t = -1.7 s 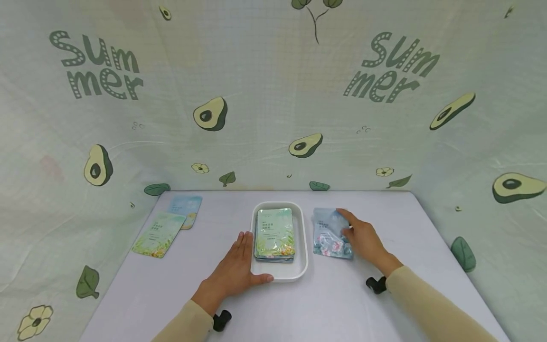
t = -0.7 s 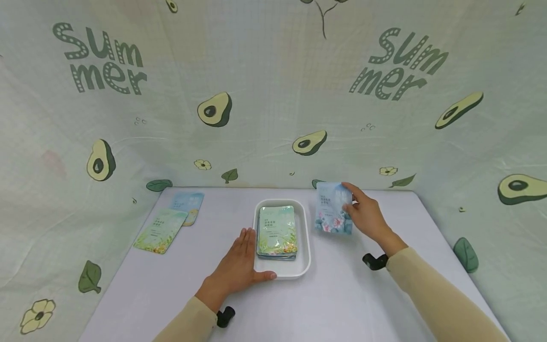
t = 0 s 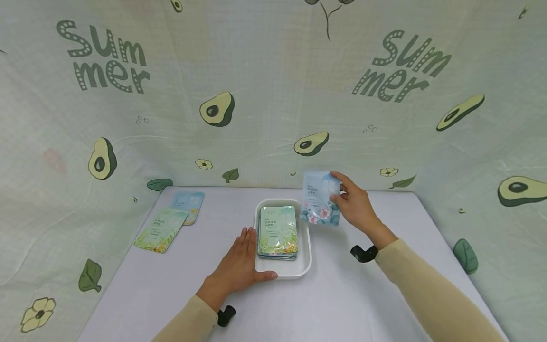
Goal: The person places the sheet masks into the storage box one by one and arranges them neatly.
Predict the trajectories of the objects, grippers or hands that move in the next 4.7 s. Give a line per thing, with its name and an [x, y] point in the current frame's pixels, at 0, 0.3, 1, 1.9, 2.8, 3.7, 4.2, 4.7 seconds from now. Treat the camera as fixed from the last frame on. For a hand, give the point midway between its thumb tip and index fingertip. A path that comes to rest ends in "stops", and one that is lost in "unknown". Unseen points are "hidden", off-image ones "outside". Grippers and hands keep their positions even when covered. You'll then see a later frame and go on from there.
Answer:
blue sheet mask packet with pink flowers: [321, 199] [305, 206] [283, 224] [278, 231] stops
green sheet mask packet with yellow flowers: [162, 230] [162, 230] [162, 230] [162, 230] [162, 230] [162, 230] [162, 230] [204, 241]
right hand: [335, 186] [318, 193] [293, 211] [287, 215] [307, 221] [299, 257] unknown

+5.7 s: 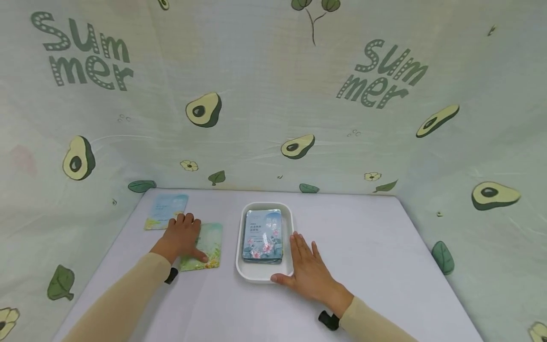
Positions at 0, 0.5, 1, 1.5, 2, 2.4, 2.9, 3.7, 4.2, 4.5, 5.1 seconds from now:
green sheet mask packet with yellow flowers: [202, 246] [204, 239] [206, 234] [205, 234] [207, 231] [226, 222] [260, 225] [262, 231] stops
left hand: [201, 247] [202, 240] [200, 221] [198, 227] [196, 219] [215, 212] [253, 215] [252, 217] [223, 213] [184, 216] [174, 227]

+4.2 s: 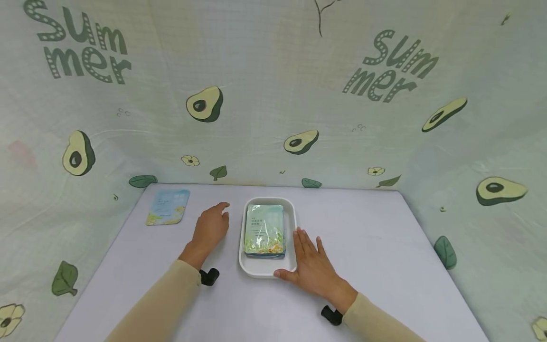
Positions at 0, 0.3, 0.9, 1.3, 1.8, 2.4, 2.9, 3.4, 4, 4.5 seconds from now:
light blue and yellow sheet mask packet: [168, 207] [168, 207] [171, 208] [191, 218] [205, 242] [203, 245] [203, 244] [202, 243] [205, 231] [201, 236]
left hand: [225, 210] [186, 213] [176, 224] [198, 239] [207, 270] [202, 239] [200, 240] [200, 241] [201, 222] [194, 227]

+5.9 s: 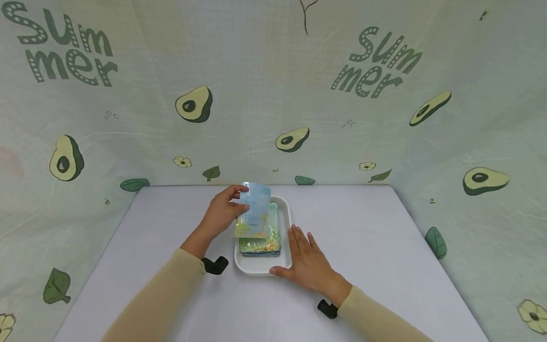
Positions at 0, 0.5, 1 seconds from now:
light blue and yellow sheet mask packet: [253, 211] [263, 225] [261, 225]
left hand: [249, 200] [256, 213] [246, 208]

